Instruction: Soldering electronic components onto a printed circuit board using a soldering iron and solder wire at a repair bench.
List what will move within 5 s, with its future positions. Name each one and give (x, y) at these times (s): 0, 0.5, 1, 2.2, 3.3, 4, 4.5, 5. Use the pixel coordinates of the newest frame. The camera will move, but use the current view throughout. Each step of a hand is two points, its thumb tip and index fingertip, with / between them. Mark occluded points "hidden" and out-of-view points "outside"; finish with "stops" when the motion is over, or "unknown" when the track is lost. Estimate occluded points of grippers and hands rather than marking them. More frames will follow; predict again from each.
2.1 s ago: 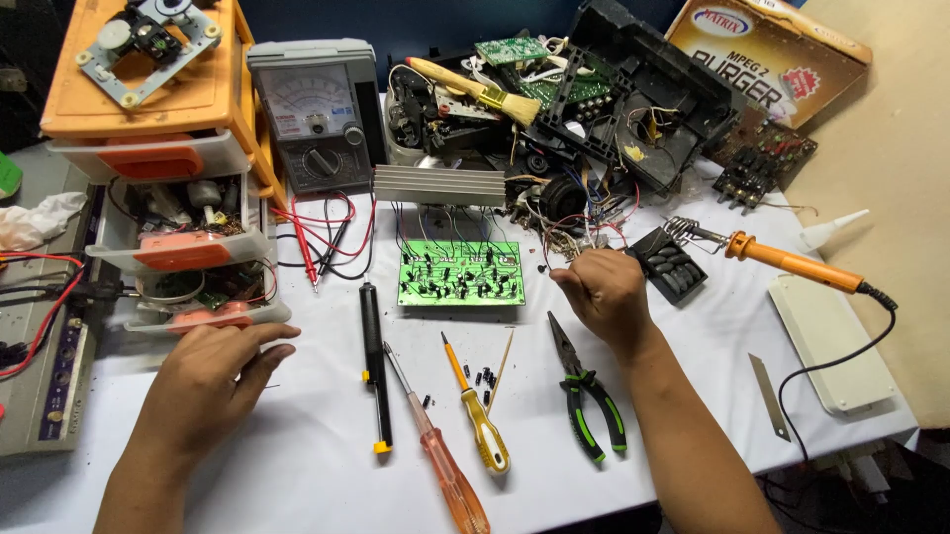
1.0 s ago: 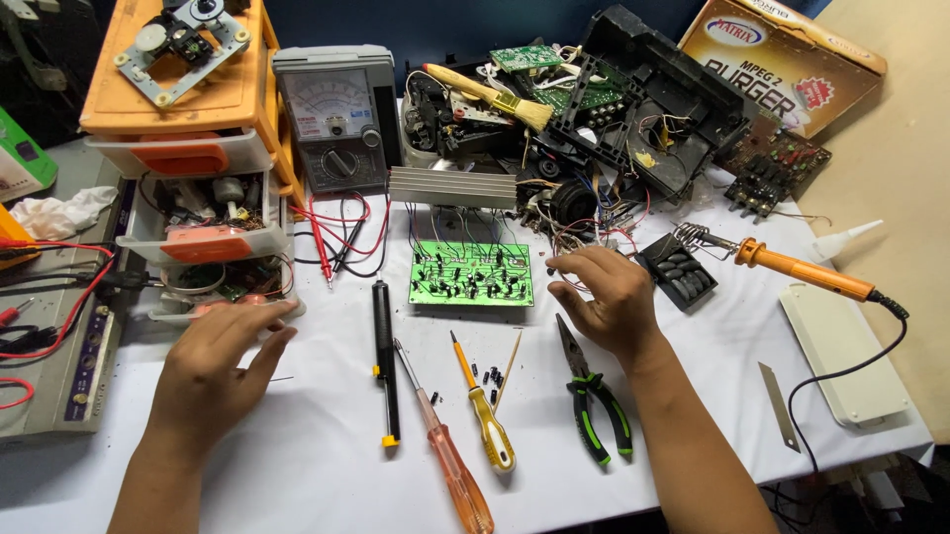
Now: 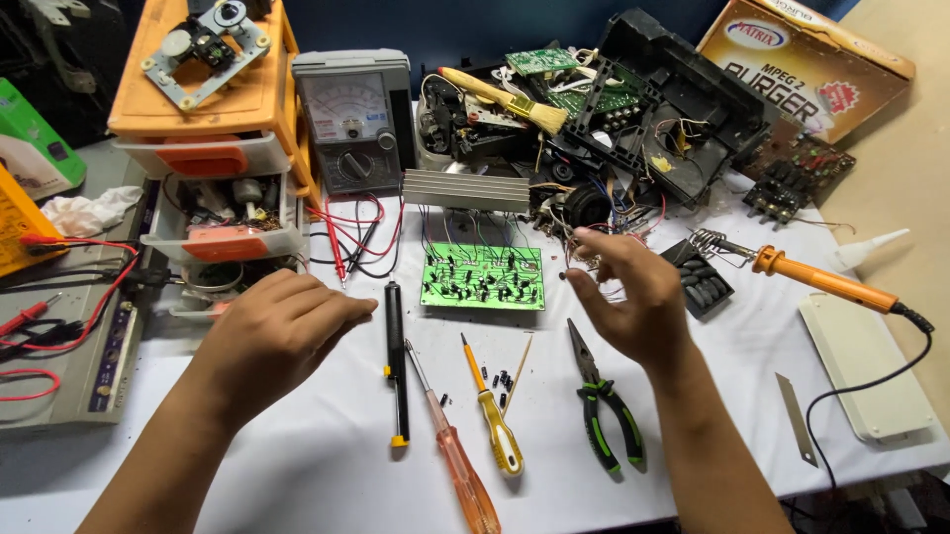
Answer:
small black capacitor: hidden hidden hidden hidden hidden hidden (498, 354) (482, 298)
left hand: (363, 314)/(360, 313) (332, 315)/(291, 332) (327, 334)/(325, 322) (303, 339)/(344, 301) (318, 347)/(342, 323) (353, 344)/(379, 329) (409, 315)/(433, 306) (475, 317)/(496, 293)
right hand: (570, 272)/(578, 239) (586, 335)/(588, 293) (590, 392)/(606, 350) (540, 356)/(527, 351) (514, 372)/(512, 378) (500, 371)/(513, 379) (498, 357)/(509, 356) (481, 300)/(479, 292)

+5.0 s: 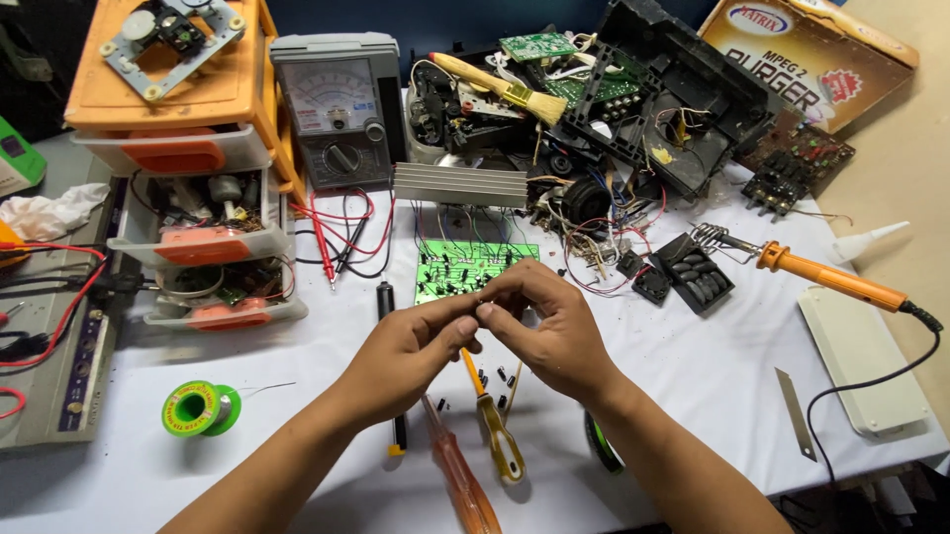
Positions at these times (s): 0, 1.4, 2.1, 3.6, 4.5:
small black capacitor: (481, 303) (395, 309) (388, 304) (401, 309) (401, 310)
left hand: (475, 323)/(495, 296) (387, 314)/(393, 305) (377, 304)/(389, 303) (395, 314)/(397, 308) (397, 314)/(394, 307)
right hand: (481, 305)/(478, 297) (562, 289)/(550, 256) (555, 296)/(552, 274) (589, 285)/(588, 267) (584, 287)/(580, 272)

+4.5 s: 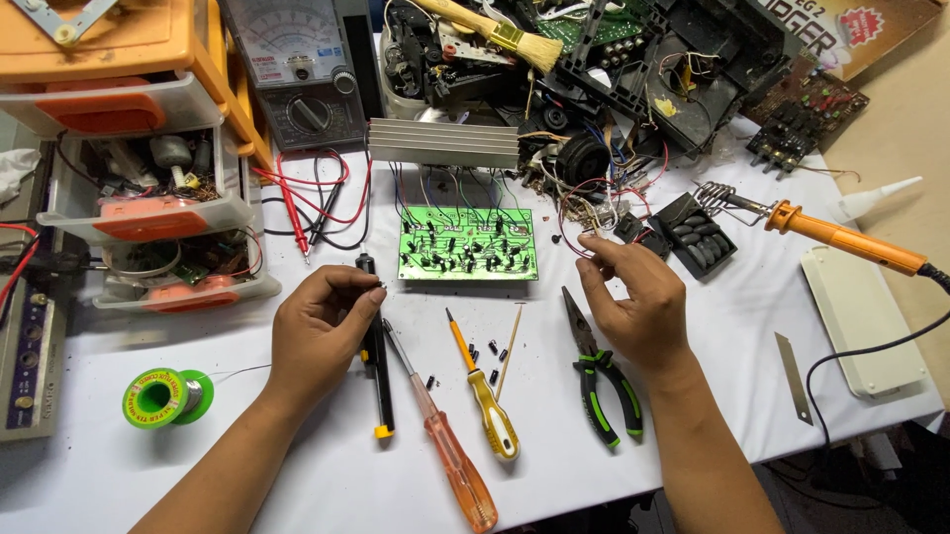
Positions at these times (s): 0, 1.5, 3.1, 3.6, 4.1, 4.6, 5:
orange soldering iron: (809, 227) (809, 227) hidden (640, 237) (533, 299) (516, 308) (513, 311)
right hand: (582, 258)/(578, 241) (529, 333)/(517, 331) unknown

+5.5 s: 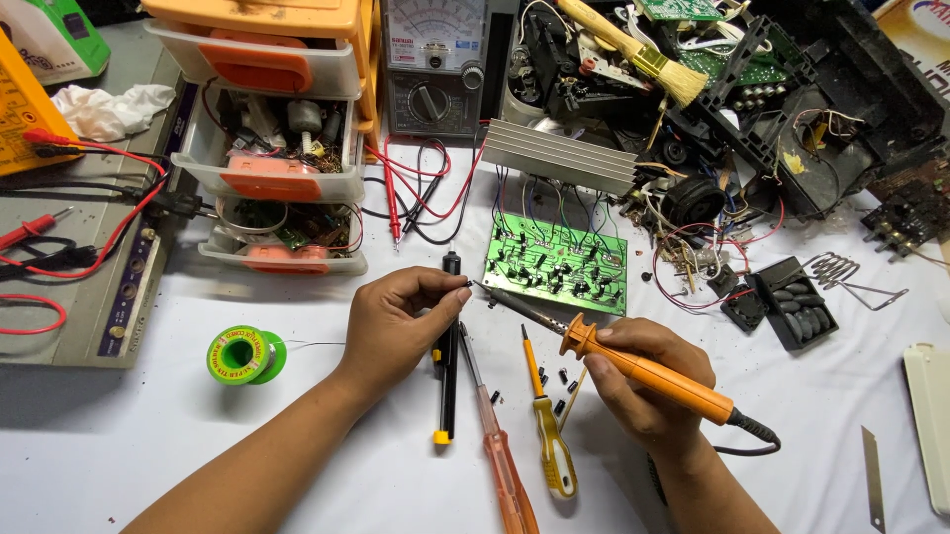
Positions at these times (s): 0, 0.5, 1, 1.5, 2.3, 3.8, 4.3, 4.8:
orange soldering iron: (613, 356) (611, 360) (617, 363) (610, 366) (607, 367) stops
right hand: (596, 358)/(605, 338) (596, 361)/(605, 342) (600, 361)/(611, 343) (593, 364)/(602, 347) (590, 365)/(601, 347) (588, 368)/(598, 353) stops

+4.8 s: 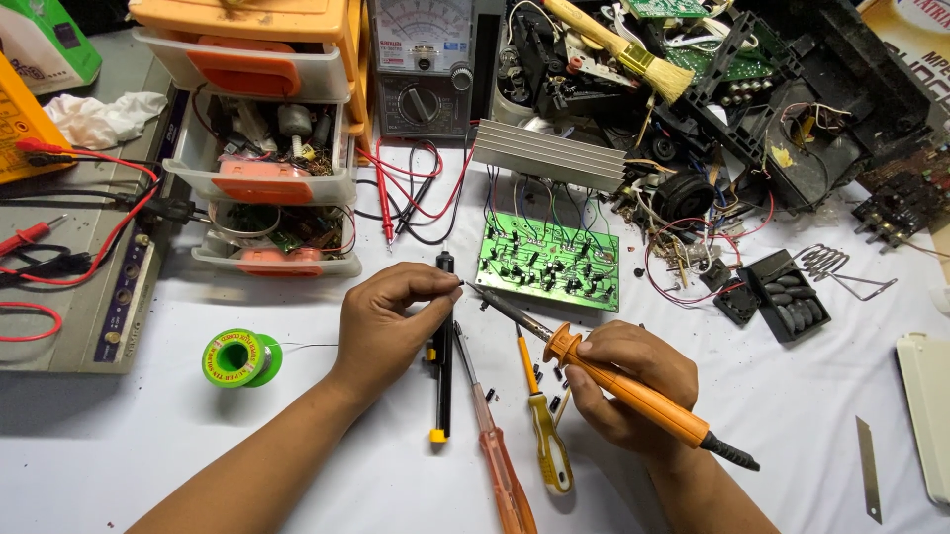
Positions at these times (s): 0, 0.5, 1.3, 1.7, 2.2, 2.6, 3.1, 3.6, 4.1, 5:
orange soldering iron: (594, 366) (596, 365) (925, 232) (783, 206) (803, 212) outside outside outside (943, 319) (929, 313)
small black capacitor: (460, 283) (459, 282) (452, 279) (449, 278) (450, 282) (451, 279) (449, 279) (452, 281) (450, 279) (505, 295)
left hand: (454, 294)/(455, 289) (452, 293)/(452, 286) (446, 289)/(444, 276) (444, 291)/(443, 277) (447, 287)/(443, 274) (445, 290)/(443, 276) (443, 289)/(442, 275) (443, 290)/(443, 277) (446, 289)/(442, 277) (498, 303)/(500, 287)
right hand: (573, 366)/(584, 350) (576, 361)/(588, 346) (912, 212)/(930, 204) (777, 189)/(774, 193) (811, 193)/(816, 196) outside outside outside (941, 306)/(944, 308) (712, 307)/(720, 299)

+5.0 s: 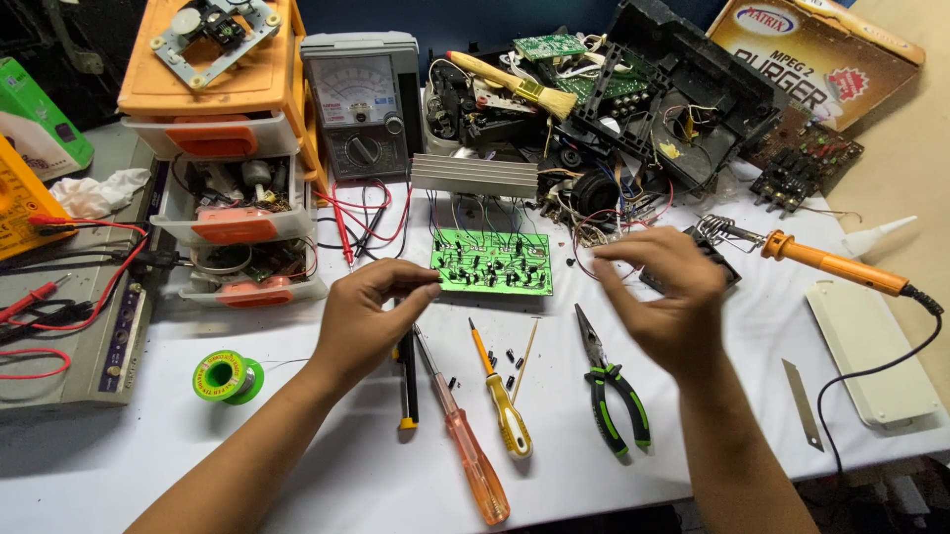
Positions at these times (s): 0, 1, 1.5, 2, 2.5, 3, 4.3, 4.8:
green and black long-nose pliers: (606, 377) (606, 377) (606, 377) (606, 377) (606, 377) (606, 377) (575, 222) (546, 245)
small black capacitor: (439, 282) (430, 226) (436, 232) (439, 233) (438, 233) (436, 231) (427, 226) (446, 233)
left hand: (434, 289)/(434, 275) (428, 230)/(423, 224) (432, 239)/(431, 232) (435, 240)/(437, 233) (431, 236)/(435, 229) (425, 228)/(430, 223) (423, 232)/(423, 220) (441, 240)/(440, 226)
right hand: (593, 260)/(593, 252) (539, 256)/(539, 241) (545, 249)/(543, 236) (545, 248)/(543, 236) (555, 238)/(551, 229) (565, 242)/(563, 230) (570, 238)/(561, 211) (545, 253)/(530, 222)

